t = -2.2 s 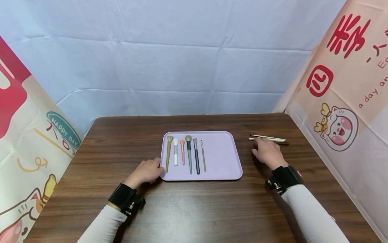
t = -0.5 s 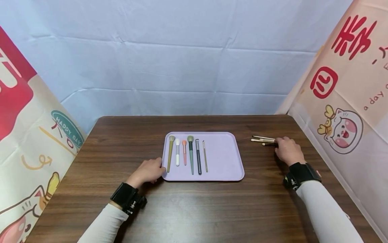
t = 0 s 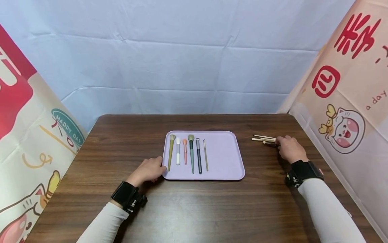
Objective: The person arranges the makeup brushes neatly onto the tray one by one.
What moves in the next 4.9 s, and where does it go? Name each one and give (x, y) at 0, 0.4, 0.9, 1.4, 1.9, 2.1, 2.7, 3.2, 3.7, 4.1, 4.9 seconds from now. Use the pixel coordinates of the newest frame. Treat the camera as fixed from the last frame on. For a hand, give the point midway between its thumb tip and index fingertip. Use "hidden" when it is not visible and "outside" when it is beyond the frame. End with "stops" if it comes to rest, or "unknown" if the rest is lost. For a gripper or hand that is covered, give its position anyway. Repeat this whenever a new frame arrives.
black makeup brush: (274, 144) (275, 143) (271, 143) (261, 145) (252, 144) (250, 144) (238, 147) (227, 150) (217, 152) (213, 153) (211, 153)
right hand: (283, 146) (281, 144) (277, 144) (266, 145) (259, 145) (254, 146) (243, 149) (233, 151) (222, 154) (218, 155) (217, 154)

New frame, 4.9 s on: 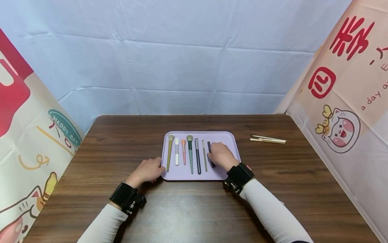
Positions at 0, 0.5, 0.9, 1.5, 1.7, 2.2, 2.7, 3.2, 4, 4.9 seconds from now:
right hand: (215, 155) (215, 155) (215, 155) (222, 148) (227, 146) (241, 147) (250, 146) (263, 145) (271, 143) (271, 142)

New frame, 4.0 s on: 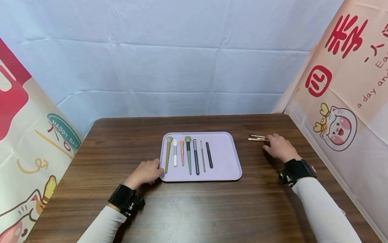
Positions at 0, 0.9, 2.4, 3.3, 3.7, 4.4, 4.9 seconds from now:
olive-gold slim makeup brush: (262, 140) (263, 140) (258, 142) (250, 147) (247, 148) (237, 151) (231, 153)
right hand: (269, 143) (270, 142) (267, 145) (256, 150) (254, 150) (245, 153) (239, 156)

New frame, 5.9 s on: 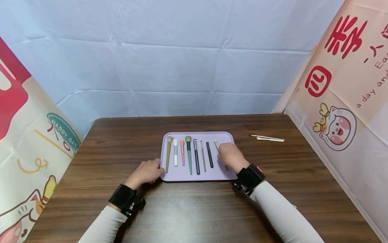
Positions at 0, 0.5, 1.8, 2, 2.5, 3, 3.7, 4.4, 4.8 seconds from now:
right hand: (227, 156) (224, 155) (223, 154) (223, 154) (224, 152) (229, 149) (242, 145) (254, 146) (260, 145)

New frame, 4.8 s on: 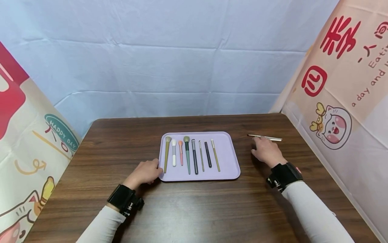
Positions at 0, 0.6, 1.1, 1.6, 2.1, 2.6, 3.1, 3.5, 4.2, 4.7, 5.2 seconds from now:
cream-white slim makeup brush: (273, 140) (273, 140) (273, 140) (266, 139) (266, 139) (266, 140) (265, 140) (261, 141) (250, 143) (244, 145) (239, 148)
right hand: (258, 144) (267, 142) (272, 142) (273, 141) (274, 140) (275, 141) (273, 142) (268, 143) (257, 145) (250, 147) (244, 149)

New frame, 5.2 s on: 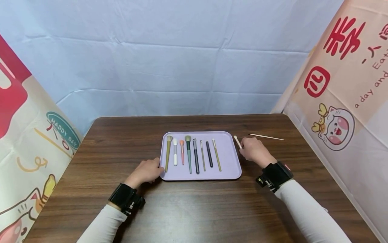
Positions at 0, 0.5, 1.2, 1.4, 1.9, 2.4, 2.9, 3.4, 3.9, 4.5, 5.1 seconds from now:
cream-white slim makeup brush: (241, 148) (238, 149) (230, 151) (228, 152) (226, 153) stops
right hand: (246, 149) (243, 150) (235, 153) (234, 153) (232, 154) (230, 156) (228, 156) (231, 153) (240, 146) (265, 139) (271, 138)

